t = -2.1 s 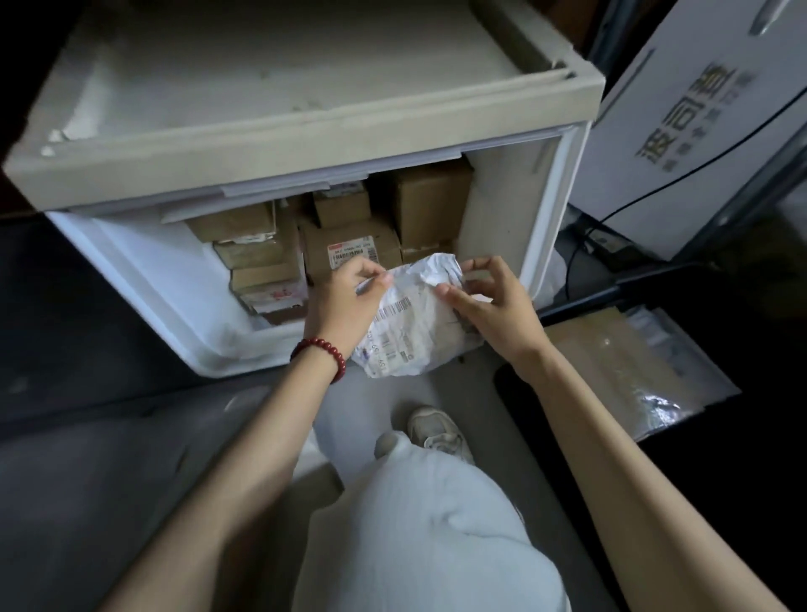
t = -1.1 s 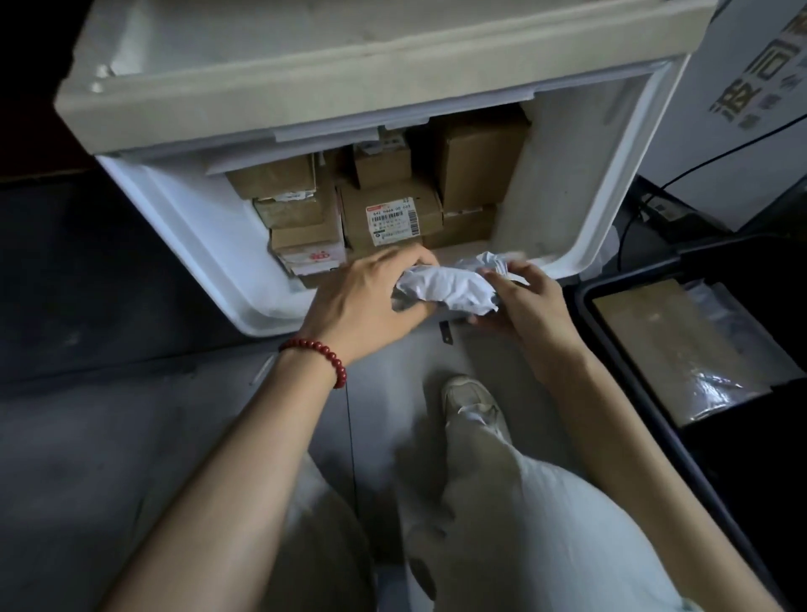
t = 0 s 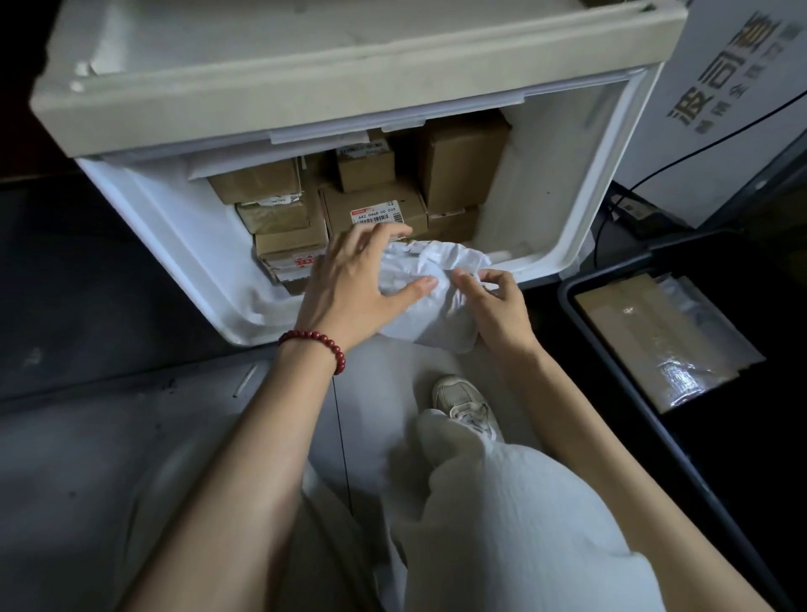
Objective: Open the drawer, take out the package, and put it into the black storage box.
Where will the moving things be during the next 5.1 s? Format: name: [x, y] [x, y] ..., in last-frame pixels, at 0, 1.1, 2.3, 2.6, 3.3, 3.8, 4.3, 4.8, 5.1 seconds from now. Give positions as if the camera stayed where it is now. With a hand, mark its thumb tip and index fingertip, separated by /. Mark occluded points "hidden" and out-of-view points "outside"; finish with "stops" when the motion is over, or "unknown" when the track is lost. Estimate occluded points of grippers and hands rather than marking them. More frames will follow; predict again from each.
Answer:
crumpled white plastic mailer: [431, 293] [487, 298] [716, 294] [704, 296] stops
small taped box with blue-marked label: [274, 213] [274, 213] [274, 213] [274, 213] [274, 213] [274, 213] [282, 214] [302, 211] [301, 208]
left hand: [432, 277]/[409, 233] [504, 291]/[452, 231] [707, 297]/[706, 257] [706, 280]/[696, 247] [376, 275]/[353, 240] [322, 247]/[259, 203] [313, 230]/[249, 199] [314, 228]/[277, 205] [310, 224]/[285, 187]
right hand: [453, 267]/[468, 275] [515, 288]/[552, 271] [727, 291]/[747, 300] [715, 288]/[748, 283] [432, 268]/[458, 234] [353, 240]/[374, 208] [335, 239]/[333, 198] [330, 215]/[332, 184] [312, 199]/[330, 186]

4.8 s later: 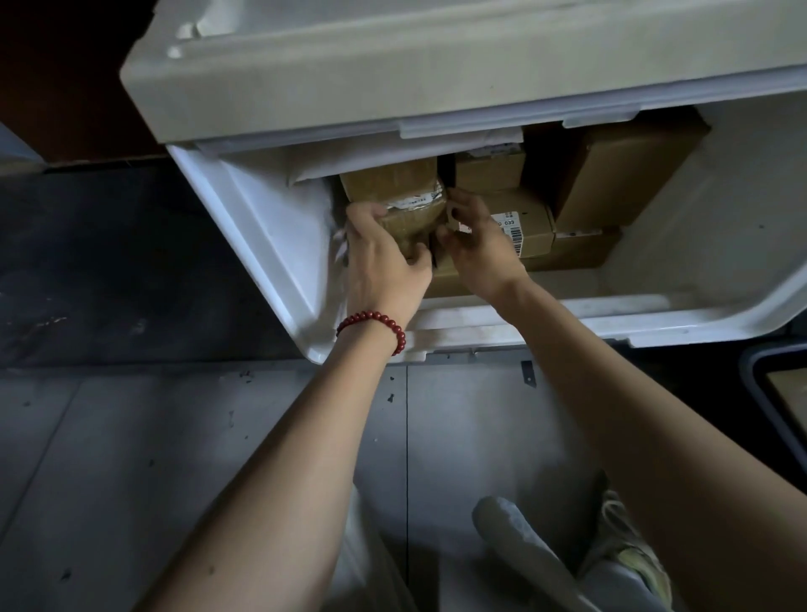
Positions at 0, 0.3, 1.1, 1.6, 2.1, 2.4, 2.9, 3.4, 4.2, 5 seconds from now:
small taped box with blue-marked label: [409, 218] [408, 215] [493, 237] [543, 289] [574, 292] [579, 309] [569, 293] [596, 280] [568, 293] outside
left hand: [419, 241]/[382, 209] [416, 236]/[394, 190] [505, 248]/[448, 180] [540, 284]/[482, 246] [537, 264]/[509, 228] [554, 284]/[533, 240] [568, 258]/[520, 206] [564, 315]/[519, 208] [570, 272]/[505, 204] [751, 318]/[686, 257]
right hand: [440, 226]/[447, 189] [422, 205]/[444, 191] [525, 264]/[543, 246] [602, 316]/[625, 283] [590, 373]/[648, 324] [567, 389]/[638, 330] [548, 384]/[640, 298] [637, 343]/[668, 303] [558, 382]/[672, 285] outside

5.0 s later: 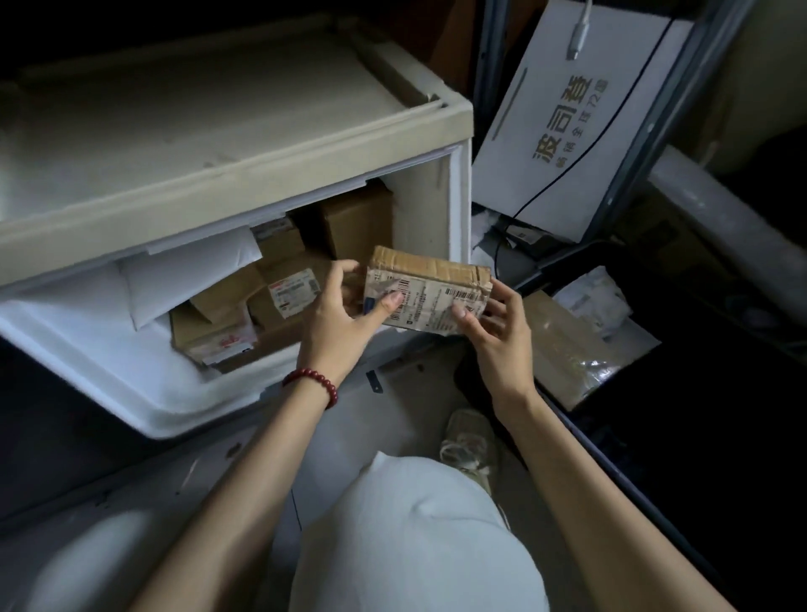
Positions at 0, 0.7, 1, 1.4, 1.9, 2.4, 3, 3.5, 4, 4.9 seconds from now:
small taped box with blue-marked label: [427, 291] [655, 313] [691, 368] [709, 412] [675, 410] [638, 379] [649, 375] stops
white bubble mailer: [187, 273] [187, 273] [187, 273] [187, 273] [187, 273] [187, 273] [187, 273] [187, 273] [187, 273] [204, 261]
left hand: [400, 294]/[366, 271] [647, 303]/[637, 266] [703, 359]/[699, 315] [700, 422]/[714, 389] [677, 427]/[667, 405] [669, 422]/[661, 408] [699, 397]/[687, 382] [550, 320]/[538, 308] [319, 348]/[312, 330] [199, 294]/[163, 259]
right hand: [455, 307]/[480, 280] [698, 335]/[740, 333] [721, 386]/[753, 400] [725, 429]/[738, 437] [678, 425]/[691, 440] [655, 398]/[664, 396] [693, 416]/[708, 404] [604, 347]/[611, 326] [412, 337]/[426, 304] [228, 257]/[272, 235]

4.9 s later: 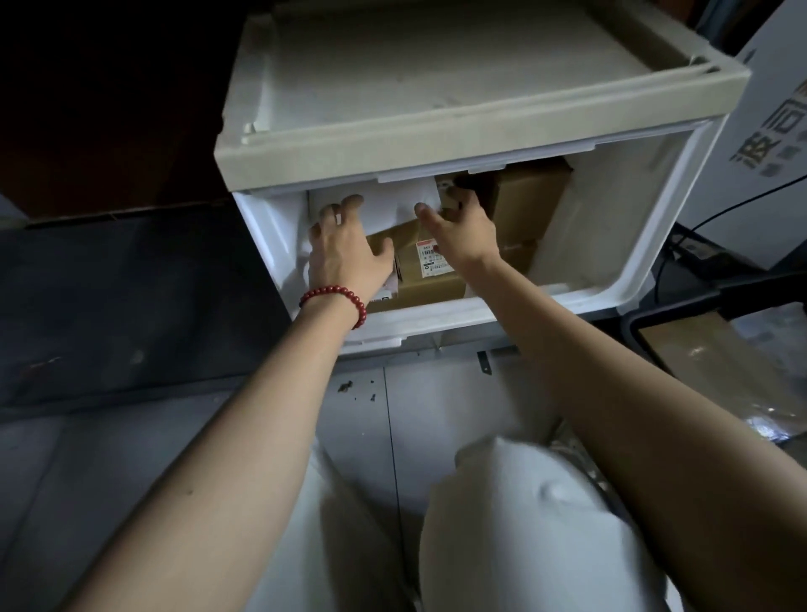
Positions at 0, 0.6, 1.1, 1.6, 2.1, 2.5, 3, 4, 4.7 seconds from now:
white bubble mailer: [376, 206] [388, 220] [408, 236] [457, 255] [505, 260] [521, 258] [547, 261] [682, 313] outside
left hand: [385, 233]/[359, 195] [391, 226]/[343, 208] [417, 244]/[348, 196] [447, 303]/[398, 226] [522, 338]/[502, 247] [463, 262]/[482, 244] [533, 235]/[472, 182] [657, 327]/[634, 222] outside
right hand: [415, 203]/[451, 191] [438, 232]/[444, 218] [474, 251]/[485, 239] [495, 298]/[518, 282] [548, 302]/[577, 268] [619, 273]/[601, 253] [636, 279]/[638, 287] outside outside

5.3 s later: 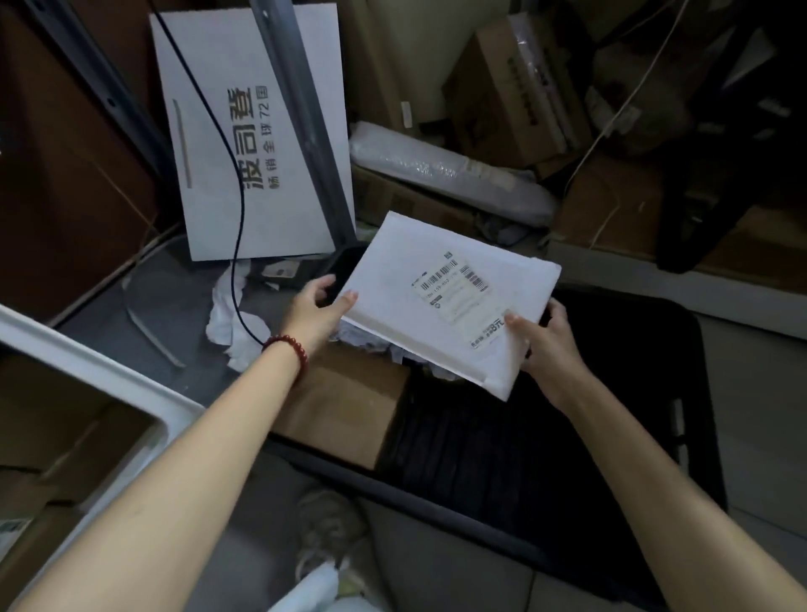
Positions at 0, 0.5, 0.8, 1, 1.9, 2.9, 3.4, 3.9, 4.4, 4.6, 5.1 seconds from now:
white bubble mailer: [448, 302] [415, 324] [406, 332] [407, 336] [409, 359] stops
left hand: [356, 292]/[331, 273] [395, 321]/[382, 291] [401, 328]/[381, 295] [403, 331]/[381, 295] [341, 331]/[327, 313] outside outside outside outside outside outside
right hand: [505, 314]/[528, 295] [456, 321]/[473, 305] [450, 329]/[470, 324] [448, 334]/[473, 309] [395, 357]/[409, 332] outside/[0, 560] outside outside outside outside outside

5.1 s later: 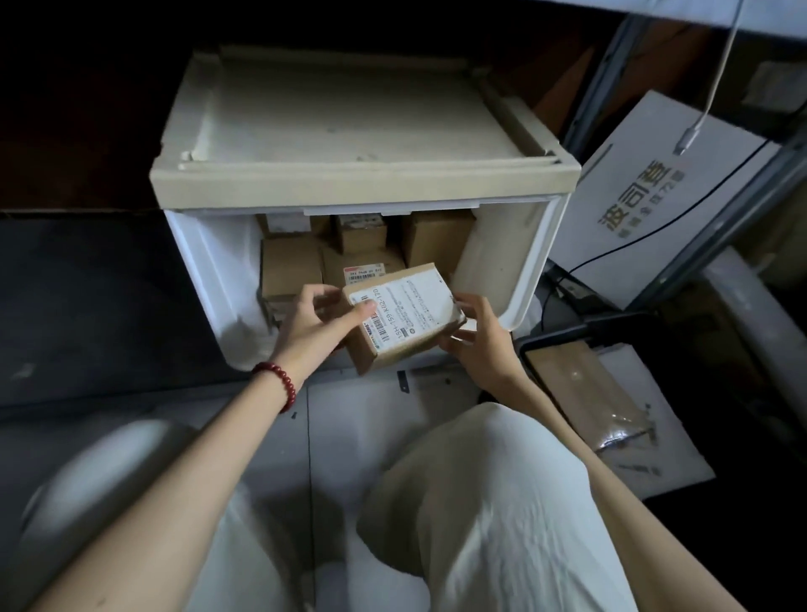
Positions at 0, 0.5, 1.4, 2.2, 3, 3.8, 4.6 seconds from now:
brown cardboard box with white label: [402, 315] [403, 307] [410, 304] [417, 297] [409, 300] [477, 317] [802, 406]
left hand: [375, 301]/[344, 288] [389, 331]/[348, 276] [380, 297]/[369, 279] [379, 332]/[367, 272] [390, 307]/[371, 261] [474, 317]/[435, 281] outside/[788, 320]
right hand: [444, 340]/[451, 296] [435, 317]/[459, 295] [455, 313]/[461, 300] [454, 309]/[476, 288] [421, 327]/[451, 295] [522, 334]/[522, 320] outside

